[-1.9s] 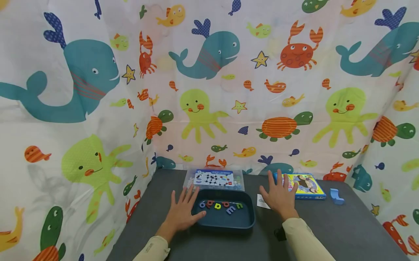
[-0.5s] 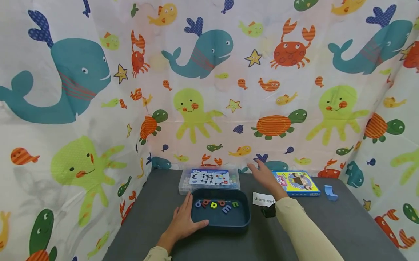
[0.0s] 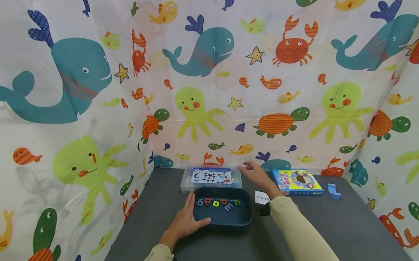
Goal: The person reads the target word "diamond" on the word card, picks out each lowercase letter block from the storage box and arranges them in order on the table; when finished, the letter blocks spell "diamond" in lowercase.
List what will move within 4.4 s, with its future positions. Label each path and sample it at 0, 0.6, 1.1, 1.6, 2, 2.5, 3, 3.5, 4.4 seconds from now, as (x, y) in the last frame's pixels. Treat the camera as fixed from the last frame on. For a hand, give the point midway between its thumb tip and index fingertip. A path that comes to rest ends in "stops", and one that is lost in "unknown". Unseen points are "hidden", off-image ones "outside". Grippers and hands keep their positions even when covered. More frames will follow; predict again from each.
right hand: (242, 165) (223, 172) (214, 182) (211, 186) (210, 190) (207, 194) (210, 193) (220, 196) (222, 203)

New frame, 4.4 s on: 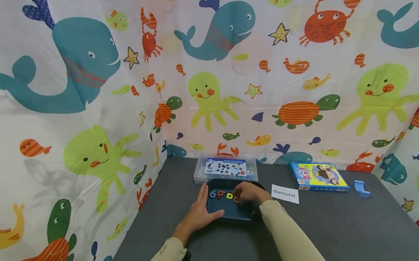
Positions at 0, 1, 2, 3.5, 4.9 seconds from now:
red letter d block: (236, 199) (236, 200) (235, 198) (259, 190) (278, 204)
right hand: (236, 197) (237, 199) (236, 197) (261, 188) (279, 203)

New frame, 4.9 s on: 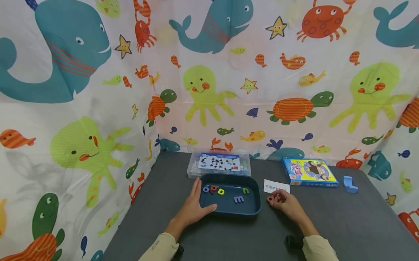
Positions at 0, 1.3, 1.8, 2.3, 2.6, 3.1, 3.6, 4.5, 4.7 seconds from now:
right hand: (271, 198) (259, 170) (236, 163) (214, 178) (212, 184) (214, 186) (212, 189) stops

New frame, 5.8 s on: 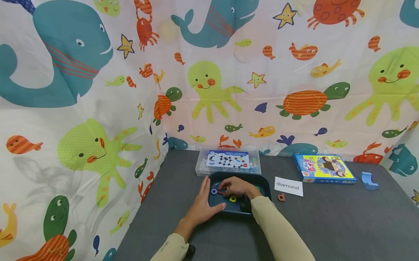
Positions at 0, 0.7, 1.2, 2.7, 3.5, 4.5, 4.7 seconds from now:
dark brown letter i block: (221, 194) (220, 194) (221, 188) (265, 182) (288, 191) (289, 200) (289, 200)
right hand: (222, 192) (224, 193) (224, 188) (268, 182) (291, 193) (293, 201) (292, 201)

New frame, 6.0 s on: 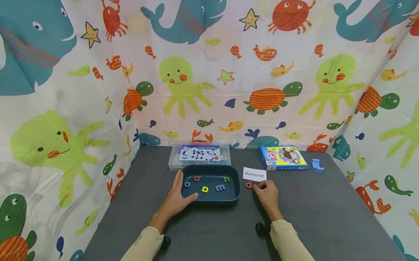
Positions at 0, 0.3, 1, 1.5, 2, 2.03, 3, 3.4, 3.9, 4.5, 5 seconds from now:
right hand: (258, 186) (261, 175) (235, 148) (212, 149) (201, 162) (201, 163) (206, 185) stops

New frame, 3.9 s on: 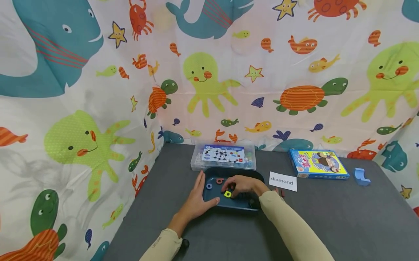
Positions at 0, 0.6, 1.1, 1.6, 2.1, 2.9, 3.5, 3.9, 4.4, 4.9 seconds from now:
yellow letter a block: (228, 194) (227, 193) (225, 190) (226, 188) (227, 180) (240, 175) (252, 173) (263, 173) (275, 177) (286, 183)
right hand: (228, 193) (228, 193) (227, 190) (225, 186) (228, 178) (243, 174) (254, 172) (265, 173) (277, 175) (288, 179)

